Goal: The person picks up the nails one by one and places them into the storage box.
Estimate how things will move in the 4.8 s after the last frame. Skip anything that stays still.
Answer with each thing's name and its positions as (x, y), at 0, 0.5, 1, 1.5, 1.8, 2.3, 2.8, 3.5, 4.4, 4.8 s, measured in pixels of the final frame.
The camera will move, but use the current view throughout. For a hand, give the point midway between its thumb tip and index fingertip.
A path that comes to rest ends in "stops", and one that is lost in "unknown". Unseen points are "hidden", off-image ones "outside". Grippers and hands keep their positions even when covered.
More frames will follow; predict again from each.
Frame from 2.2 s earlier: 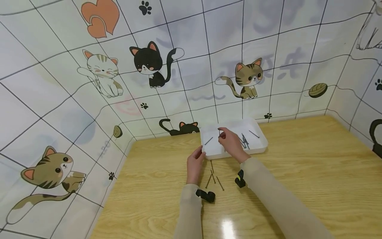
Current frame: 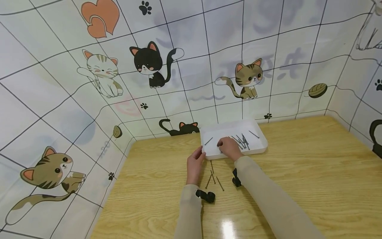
dark metal nail: (220, 184) (220, 184) (220, 184) (220, 184) (220, 184) (220, 184) (220, 184) (219, 187) (218, 191) (219, 193)
right hand: (221, 147) (221, 147) (221, 147) (220, 138) (218, 134) (219, 149) (220, 158) (216, 175) (215, 182) (216, 183)

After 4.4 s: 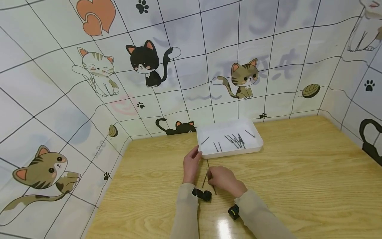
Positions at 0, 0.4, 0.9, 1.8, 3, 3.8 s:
dark metal nail: (214, 190) (216, 191) (218, 192) hidden hidden (216, 163)
right hand: (211, 181) (212, 182) (214, 179) (220, 178) (224, 179) (217, 164)

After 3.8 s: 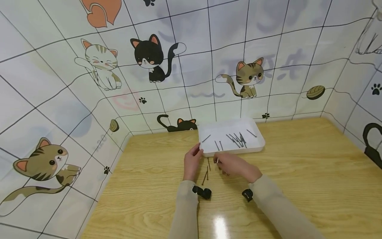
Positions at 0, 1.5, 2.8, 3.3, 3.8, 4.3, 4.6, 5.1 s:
dark metal nail: (217, 161) (220, 133) (222, 139) (221, 141) stops
right hand: (218, 163) (222, 133) (223, 140) (223, 142) (223, 143) (223, 141) (224, 139) (218, 139)

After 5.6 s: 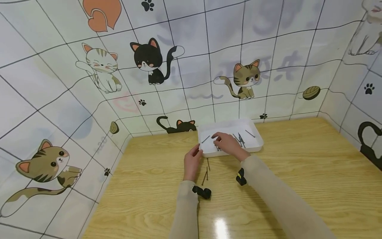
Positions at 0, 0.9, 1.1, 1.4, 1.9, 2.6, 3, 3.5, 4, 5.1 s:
dark metal nail: (208, 164) (208, 164) (208, 164) (208, 164) (208, 162) (209, 160) (209, 160) (211, 158) (211, 146) (223, 133)
right hand: (215, 140) (216, 157) (217, 160) (215, 163) (212, 165) (214, 164) (214, 166) (214, 163) (213, 145) (225, 133)

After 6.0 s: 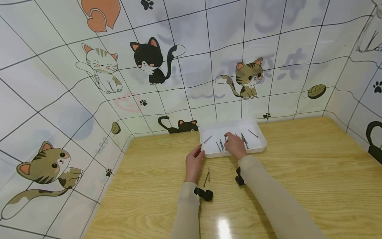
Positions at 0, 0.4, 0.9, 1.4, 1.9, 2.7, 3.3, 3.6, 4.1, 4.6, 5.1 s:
right hand: (228, 140) (229, 140) (228, 142) (229, 141) (225, 138) (217, 144) (212, 160) (209, 164) (207, 170) (209, 171) (214, 173)

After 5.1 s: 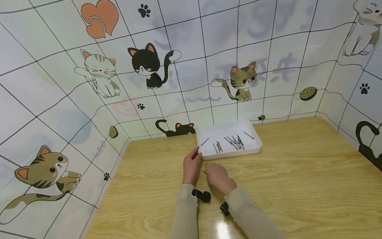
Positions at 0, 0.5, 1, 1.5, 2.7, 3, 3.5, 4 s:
dark metal nail: (205, 173) (209, 171) (210, 166) (213, 149) (220, 133) (219, 136) (220, 140) (220, 142)
right hand: (211, 174) (215, 175) (213, 168) (216, 151) (222, 133) (222, 135) (222, 140) (222, 143)

